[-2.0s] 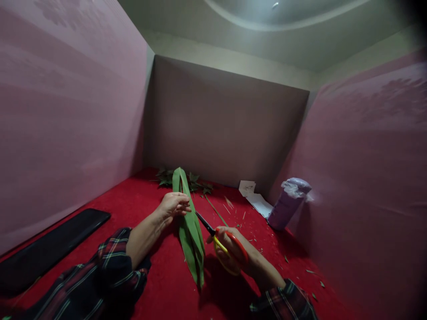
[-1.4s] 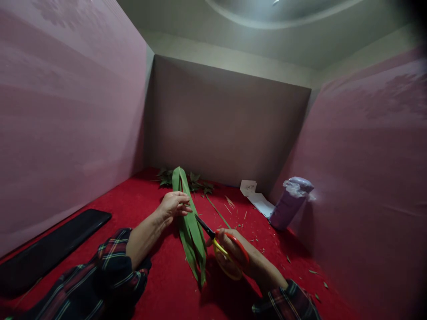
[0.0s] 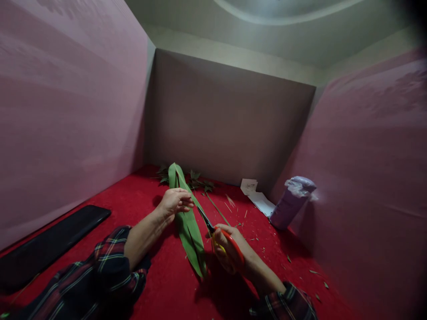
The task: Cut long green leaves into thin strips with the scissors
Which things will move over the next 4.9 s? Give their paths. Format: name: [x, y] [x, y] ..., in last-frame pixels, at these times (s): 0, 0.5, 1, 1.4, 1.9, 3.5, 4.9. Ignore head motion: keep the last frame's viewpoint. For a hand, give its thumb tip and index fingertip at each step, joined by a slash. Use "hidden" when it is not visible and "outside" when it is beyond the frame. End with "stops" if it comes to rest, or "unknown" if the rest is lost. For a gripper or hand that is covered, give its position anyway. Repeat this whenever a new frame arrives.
red and yellow handled scissors: [216, 234] [215, 231] [215, 229] [215, 229] [214, 230] [223, 225] [212, 236]
right hand: [216, 228]/[208, 237] [214, 229]/[213, 238] [213, 229]/[211, 237] [212, 228]/[212, 236] [212, 230]/[213, 239] [218, 223]/[217, 227] [213, 229]/[205, 239]

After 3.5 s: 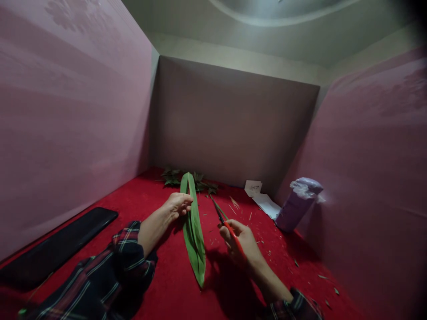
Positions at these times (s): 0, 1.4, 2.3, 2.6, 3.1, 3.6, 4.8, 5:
red and yellow handled scissors: [228, 227] [217, 238] [214, 240] [214, 240] [214, 240] [215, 236] stops
right hand: [223, 225]/[221, 229] [218, 231]/[210, 241] [216, 235]/[207, 242] [213, 237]/[206, 244] [217, 232]/[211, 245] [218, 228]/[211, 240] stops

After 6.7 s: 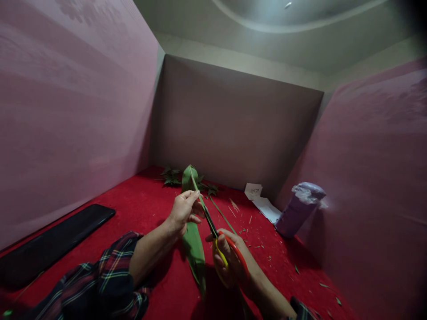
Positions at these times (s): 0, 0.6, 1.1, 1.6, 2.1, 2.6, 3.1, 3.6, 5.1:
left hand: [202, 192]/[202, 197] [207, 198]/[205, 204] [202, 193]/[201, 198] [206, 199]/[204, 204] [202, 194]/[203, 200] [204, 198]/[205, 203] [208, 199]/[206, 205] [202, 189]/[198, 194] [200, 190]/[193, 196]
right hand: [219, 232]/[208, 240] [219, 230]/[211, 240] [218, 232]/[208, 240] [219, 230]/[215, 243] [218, 232]/[210, 241] [218, 231]/[210, 240] [219, 231]/[212, 241] [222, 232]/[218, 243] [218, 238]/[205, 240]

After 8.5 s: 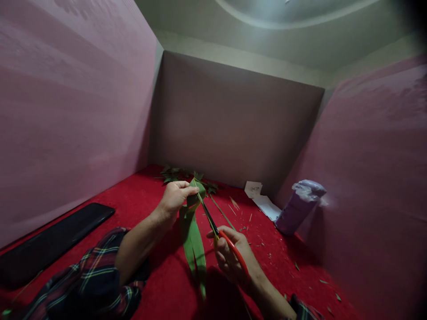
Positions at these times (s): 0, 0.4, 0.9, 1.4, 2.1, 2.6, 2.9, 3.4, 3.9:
red and yellow handled scissors: [218, 235] [217, 233] [218, 234] [218, 233] [219, 232] [220, 231] [220, 234] [229, 224] [220, 223]
right hand: [219, 237]/[209, 239] [220, 238]/[209, 239] [220, 238]/[209, 239] [218, 237]/[210, 239] [217, 236]/[214, 242] [217, 235]/[219, 243] [213, 237]/[215, 239] [221, 223]/[226, 212] [212, 227]/[217, 216]

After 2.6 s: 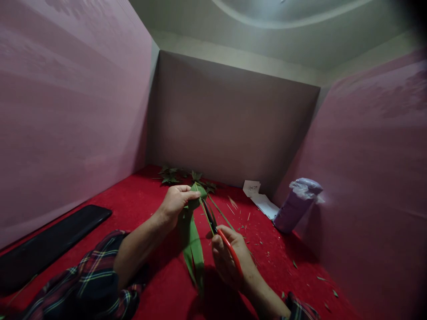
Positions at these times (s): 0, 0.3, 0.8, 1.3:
red and yellow handled scissors: [218, 231] [218, 233] [226, 223] [218, 222]
left hand: [202, 193]/[197, 198] [199, 191]/[193, 196] [199, 189]/[197, 191] [198, 187]/[195, 189]
right hand: [213, 234]/[216, 243] [210, 237]/[212, 239] [219, 223]/[223, 212] [209, 227]/[215, 216]

